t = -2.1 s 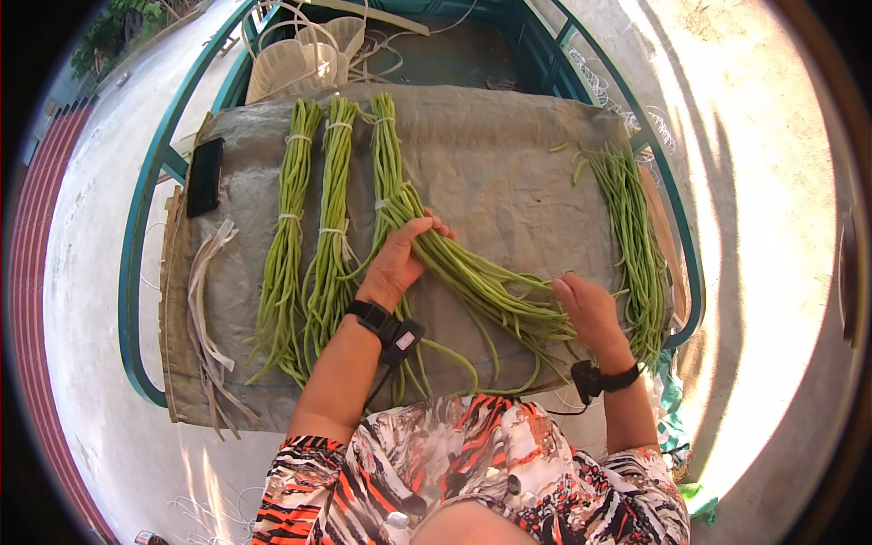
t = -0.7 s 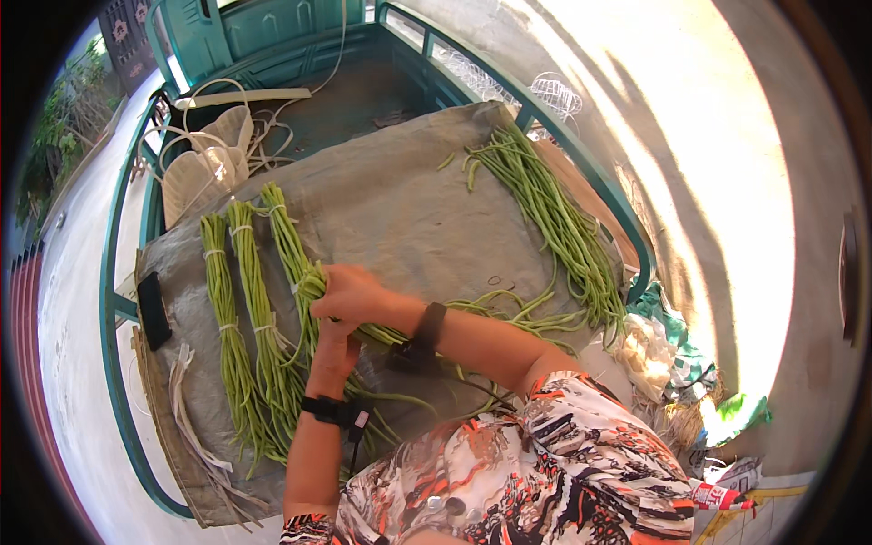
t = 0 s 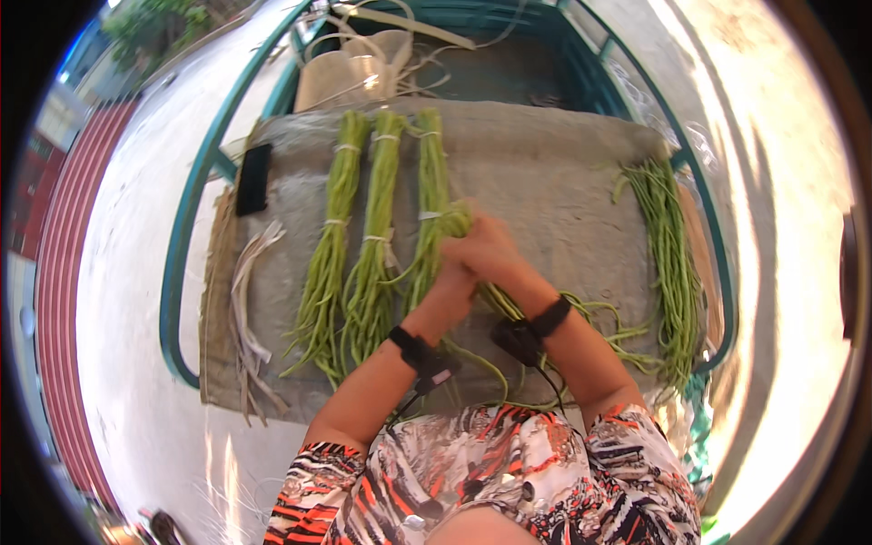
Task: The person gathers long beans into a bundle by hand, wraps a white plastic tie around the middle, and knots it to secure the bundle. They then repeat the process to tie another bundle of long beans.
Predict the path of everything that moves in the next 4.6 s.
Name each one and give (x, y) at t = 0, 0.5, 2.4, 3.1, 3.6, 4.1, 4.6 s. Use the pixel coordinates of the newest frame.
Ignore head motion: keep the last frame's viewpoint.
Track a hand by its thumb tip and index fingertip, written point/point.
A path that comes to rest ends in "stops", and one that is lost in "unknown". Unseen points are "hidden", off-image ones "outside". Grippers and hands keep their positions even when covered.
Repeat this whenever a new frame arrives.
bundle of green long beans: (499, 296) (510, 309) (513, 306) (503, 303) (498, 294) (505, 297) (504, 302)
bunch of white plastic ties: (241, 313) (241, 313) (690, 281) (691, 269) (686, 277) stops
left hand: (488, 279)/(493, 251) (488, 243)/(489, 224) (475, 248)/(475, 240) (476, 250)/(475, 243) (484, 255)/(484, 246) (490, 251)/(489, 234) (488, 246)/(494, 247)
right hand: (445, 243)/(456, 225) (385, 235)/(377, 202) (691, 273)/(676, 271) (745, 277)/(743, 263) (523, 271)/(517, 262) (521, 243)/(517, 259) (491, 237)/(485, 256)

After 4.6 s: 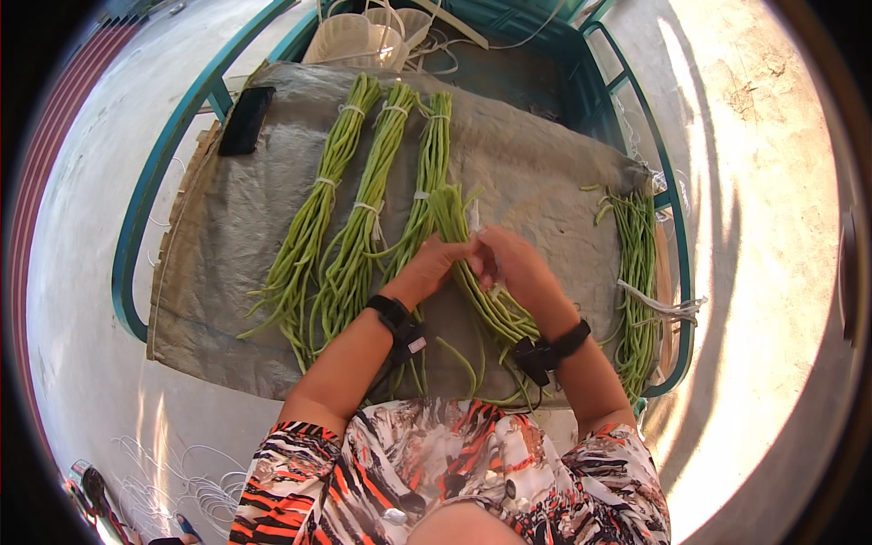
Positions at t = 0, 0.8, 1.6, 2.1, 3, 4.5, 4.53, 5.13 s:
single white plastic tie: (476, 232) (432, 229) (461, 243) (459, 235) (486, 238) (469, 252) (468, 252) (463, 242)
left hand: (478, 239)/(483, 241) (481, 230)/(489, 231) (470, 238)/(488, 244) (469, 225)/(475, 233) (478, 244)/(458, 204) (466, 234)/(470, 229) (466, 233)/(470, 228) (460, 228)/(460, 224)
right hand: (484, 230)/(474, 248) (533, 181)/(519, 176) (454, 220)/(446, 218) (489, 236)/(483, 236) (501, 238)/(505, 239) (475, 231)/(468, 224) stops

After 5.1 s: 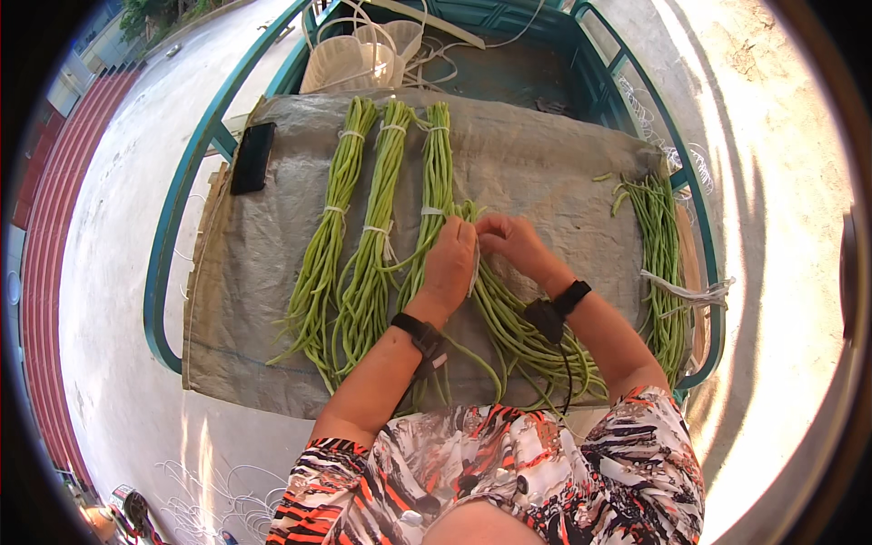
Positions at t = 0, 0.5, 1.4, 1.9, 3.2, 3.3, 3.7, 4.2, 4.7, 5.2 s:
bundle of green long beans: (499, 307) (497, 306) (498, 304) (500, 301) (499, 306) (496, 307) (492, 308) (503, 289) (533, 257) (492, 241)
single white plastic tie: (476, 248) (476, 246) (479, 238) (478, 235) (473, 239) (473, 240) (471, 242) (482, 227) (523, 157) (488, 128)
left hand: (471, 236)/(469, 232) (470, 237)/(470, 231) (473, 242)/(469, 238) (472, 247)/(466, 245) (471, 229)/(488, 242) (467, 230)/(486, 242) (464, 230)/(483, 244) (485, 239)/(493, 232) (516, 257)/(533, 250) (505, 267)/(507, 254)
right hand: (483, 233)/(477, 232) (484, 235)/(486, 228) (496, 229)/(498, 222) (496, 226)/(499, 222) (502, 269)/(502, 261) (497, 271)/(500, 263) (495, 279)/(501, 274) (487, 302)/(517, 259) (516, 235)/(520, 221) (487, 173)/(480, 178)

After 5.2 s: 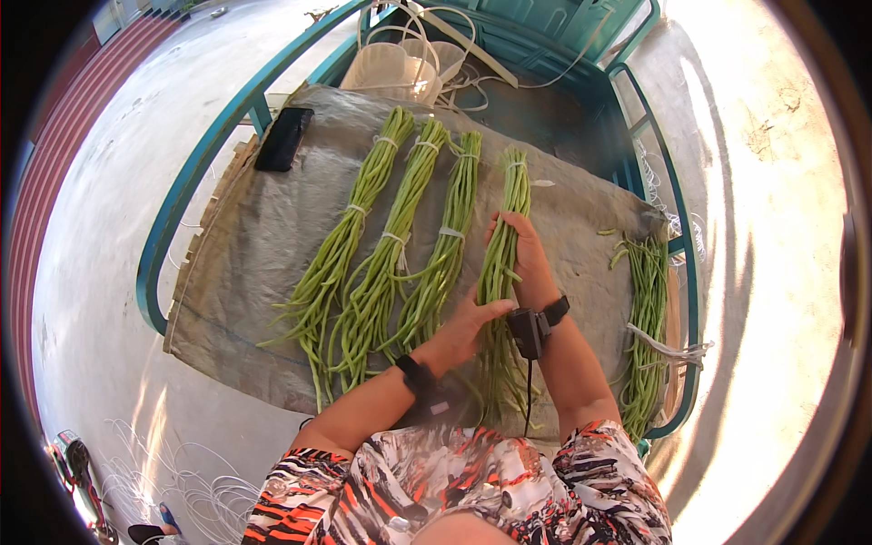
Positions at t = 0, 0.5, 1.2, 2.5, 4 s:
bundle of green long beans: (499, 272) (488, 259) (491, 253) (490, 275) (478, 280)
single white plastic tie: (518, 166) (504, 166) (498, 156) (497, 163) (504, 168)
left hand: (508, 298)/(511, 287) (489, 282)/(489, 281) (496, 273)/(504, 282) (504, 221)/(511, 230) (498, 238)/(492, 246)
right hand: (506, 208)/(498, 211) (516, 196)/(518, 195) (506, 180)/(485, 184) (483, 242)/(500, 220) (664, 352)/(668, 346)

